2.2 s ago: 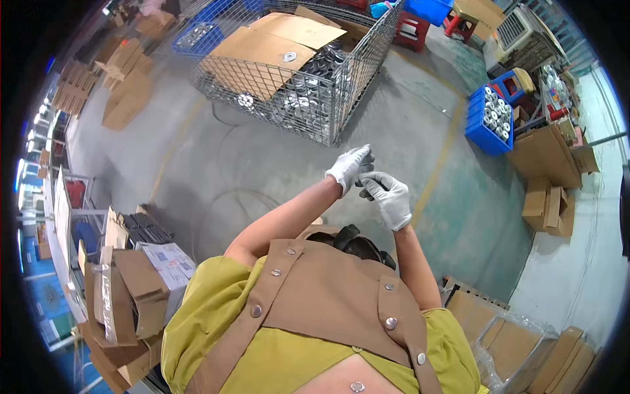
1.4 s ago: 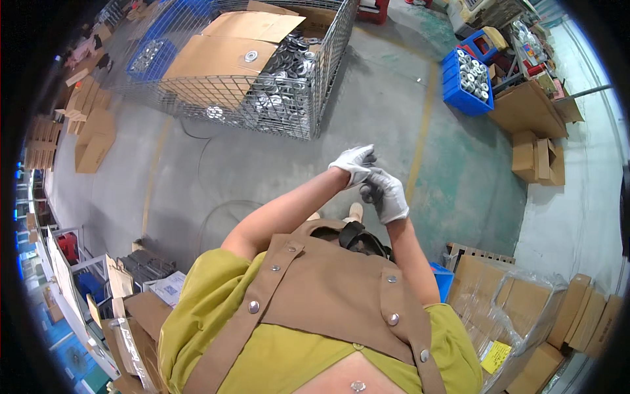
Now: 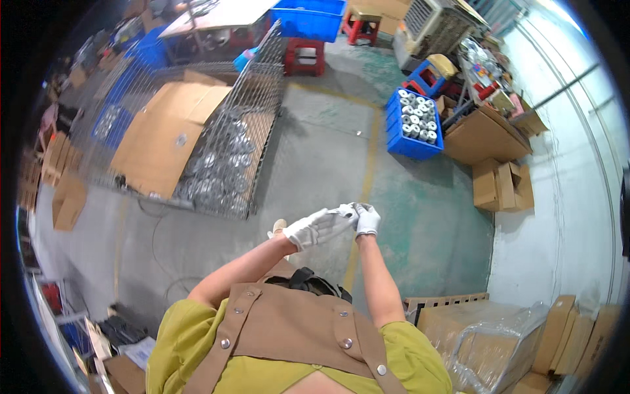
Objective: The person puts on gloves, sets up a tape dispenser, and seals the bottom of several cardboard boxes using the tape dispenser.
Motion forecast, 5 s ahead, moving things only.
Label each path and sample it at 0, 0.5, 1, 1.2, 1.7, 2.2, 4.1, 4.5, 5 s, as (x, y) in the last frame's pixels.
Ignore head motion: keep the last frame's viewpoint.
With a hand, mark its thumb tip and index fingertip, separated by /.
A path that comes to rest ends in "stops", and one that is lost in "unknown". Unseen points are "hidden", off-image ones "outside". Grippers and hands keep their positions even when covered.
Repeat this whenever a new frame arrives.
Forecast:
dirty grey-white work gloves: hidden (367, 169) (414, 142) (465, 151) (458, 128) (468, 105) (479, 91) (489, 113) (499, 113)
left hand: (326, 217)/(346, 213) (346, 128)/(360, 141) (403, 84)/(421, 105) (426, 87)/(436, 104) (467, 118)/(462, 110) (477, 99)/(475, 91) (488, 82)/(490, 85) (489, 102)/(489, 105) (506, 100)/(507, 104)
right hand: (357, 201)/(358, 202) (391, 152)/(392, 153) (450, 126)/(451, 128) (490, 141)/(484, 137) (479, 101)/(478, 103) (500, 113)/(489, 115) (520, 113)/(514, 105) (505, 103)/(507, 101) (509, 105)/(509, 105)

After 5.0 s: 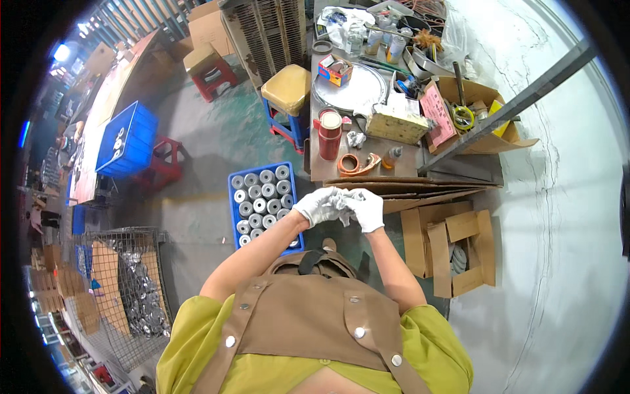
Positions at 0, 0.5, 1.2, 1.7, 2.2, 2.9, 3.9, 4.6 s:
dirty grey-white work gloves: (344, 205) (362, 139) (372, 143) stops
left hand: (330, 188)/(340, 192) (299, 183)/(302, 183) (279, 166)/(285, 167) (220, 166)/(249, 147) (295, 185)/(287, 166) (322, 205)/(321, 223) (312, 229)/(310, 244) (275, 231)/(274, 244)
right hand: (343, 200)/(344, 195) (364, 135)/(373, 122) (286, 211)/(284, 203) (274, 214)/(276, 216) (273, 214)/(284, 223) (295, 182)/(301, 183) (289, 169)/(268, 160) (256, 158)/(228, 167)

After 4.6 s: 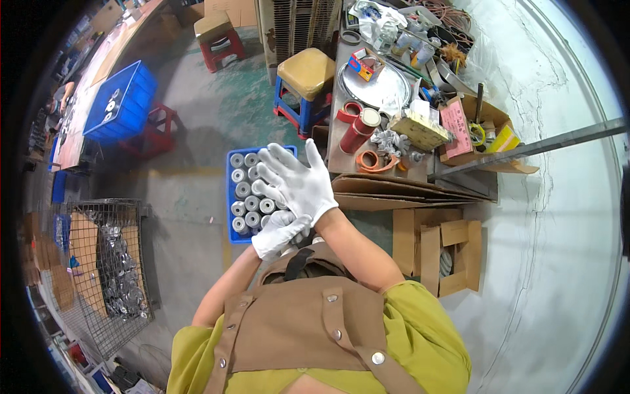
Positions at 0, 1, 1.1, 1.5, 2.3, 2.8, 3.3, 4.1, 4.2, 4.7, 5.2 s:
orange tape dispenser: (376, 163) (377, 162) (379, 163) (380, 180) (272, 218) (258, 233) (258, 233) (252, 171) (254, 162) (242, 185) (236, 177)
yellow tape roll: (475, 134) (475, 134) (475, 134) (475, 134) hidden hidden (476, 132) (372, 62) (313, 122) (261, 209) (274, 186)
left hand: (311, 225)/(306, 238) (327, 187)/(327, 188) (339, 182)/(334, 179) (373, 177)/(358, 165) (272, 235)/(266, 228) (257, 248)/(257, 246) (258, 245)/(258, 241) (276, 176)/(270, 164) (272, 162)/(272, 152) (259, 195)/(261, 184) (258, 182)/(255, 178)
right hand: (307, 145)/(268, 149) (384, 171)/(386, 176) (387, 174)/(387, 180) (398, 185)/(402, 187) (467, 108)/(469, 110) (473, 133)/(472, 131) (483, 130)/(484, 130) (427, 53)/(418, 53) (364, 77)/(352, 82) (271, 172)/(268, 178) (330, 165)/(320, 163)

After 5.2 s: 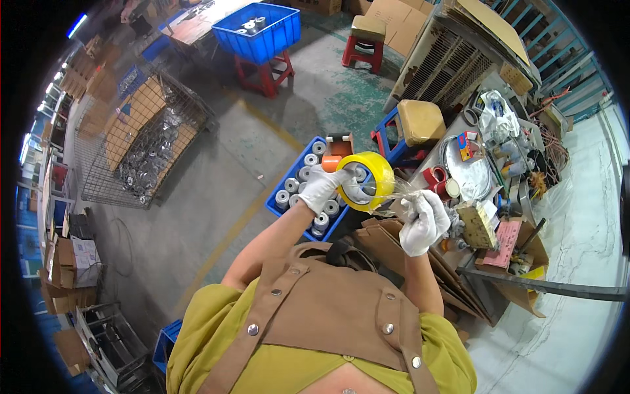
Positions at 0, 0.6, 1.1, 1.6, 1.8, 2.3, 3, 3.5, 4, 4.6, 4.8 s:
orange tape dispenser: (337, 154) (366, 174) (343, 168) (305, 171) (291, 195) (295, 205) (294, 222) (315, 217) (307, 227) (363, 230) (387, 229)
yellow tape roll: (365, 181) (343, 144) (309, 136) (278, 145) (269, 166) (269, 177) (268, 193) (294, 188) (283, 201) (375, 213) (409, 228)
crumpled strip of clear tape: (399, 200) (401, 194) (383, 187) (487, 217) (472, 230) (481, 221) hidden hidden hidden hidden hidden
left hand: (352, 170)/(349, 167) (333, 151)/(337, 140) (316, 144)/(332, 141) (289, 155)/(294, 150) (279, 175)/(285, 171) (278, 184)/(286, 181) (274, 201)/(281, 200) (298, 196)/(306, 194) (289, 207)/(299, 206) (372, 215)/(372, 212) (410, 227)/(398, 231)
right hand: (420, 196)/(415, 189) (435, 185)/(429, 183) (412, 201)/(410, 198) (498, 229)/(496, 223) (474, 236)/(475, 227) (483, 233)/(484, 231) (425, 227)/(434, 208) (451, 220)/(452, 215) (437, 218)/(454, 206) (445, 234)/(460, 223) (436, 248)/(451, 235)

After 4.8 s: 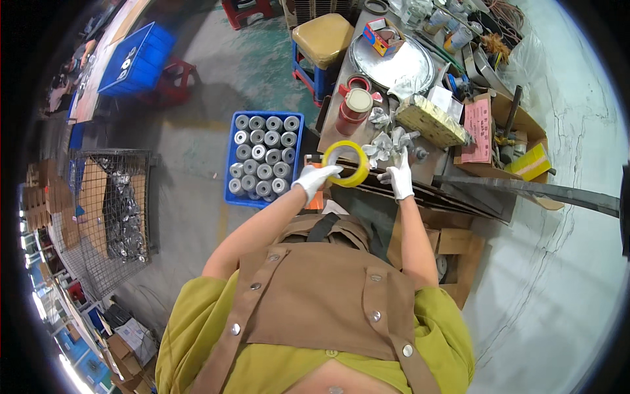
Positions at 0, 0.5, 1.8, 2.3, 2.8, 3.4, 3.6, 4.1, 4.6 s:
orange tape dispenser: (314, 182) (323, 167) (325, 163) (324, 160) (309, 173) (260, 196) (261, 206) (251, 226) (235, 246)
yellow tape roll: (345, 164) (369, 165) (373, 166) (371, 168) (333, 150) (266, 166) (257, 174) (237, 200) (204, 219)
dirty grey-white work gloves: (388, 146) (388, 146) (388, 146) (388, 146) (391, 157) (395, 139) (400, 136) stops
left hand: (338, 168)/(331, 175) (370, 168)/(350, 172) (367, 167)/(347, 164) (365, 166)/(345, 163) (328, 154)/(326, 154) (262, 172)/(259, 168) (253, 181)/(251, 176) (234, 198)/(236, 193) (196, 227)/(205, 216)
right hand: (390, 171)/(404, 147) (385, 188)/(400, 163) (374, 202)/(370, 183) (449, 182)/(452, 170) (394, 167)/(393, 165) (396, 136)/(401, 139) (344, 150)/(344, 142) (258, 206)/(251, 204) (212, 243)/(206, 238)

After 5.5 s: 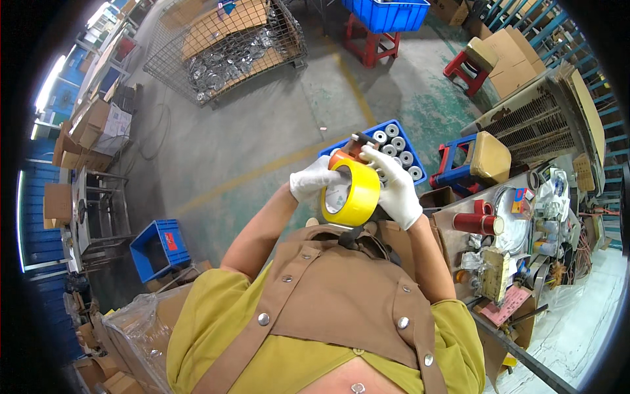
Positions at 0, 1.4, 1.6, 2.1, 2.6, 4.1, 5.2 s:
orange tape dispenser: (351, 153) (374, 166) (358, 165) (370, 163) (383, 185) (398, 205) (438, 255)
yellow tape roll: (350, 193) (321, 157) (329, 161) (346, 164) (361, 173) (391, 188) (427, 271)
left hand: (350, 182)/(359, 166) (316, 162)/(327, 164) (321, 164)/(337, 167) (346, 170)/(346, 164) (342, 161)/(349, 150) (338, 183)/(346, 179) (468, 227)/(467, 228)
right hand: (364, 180)/(364, 157) (373, 171)/(379, 171) (345, 183)/(360, 168) (355, 170)/(375, 153) (371, 191)/(396, 171) (398, 206)/(414, 192) (432, 267)/(437, 265)

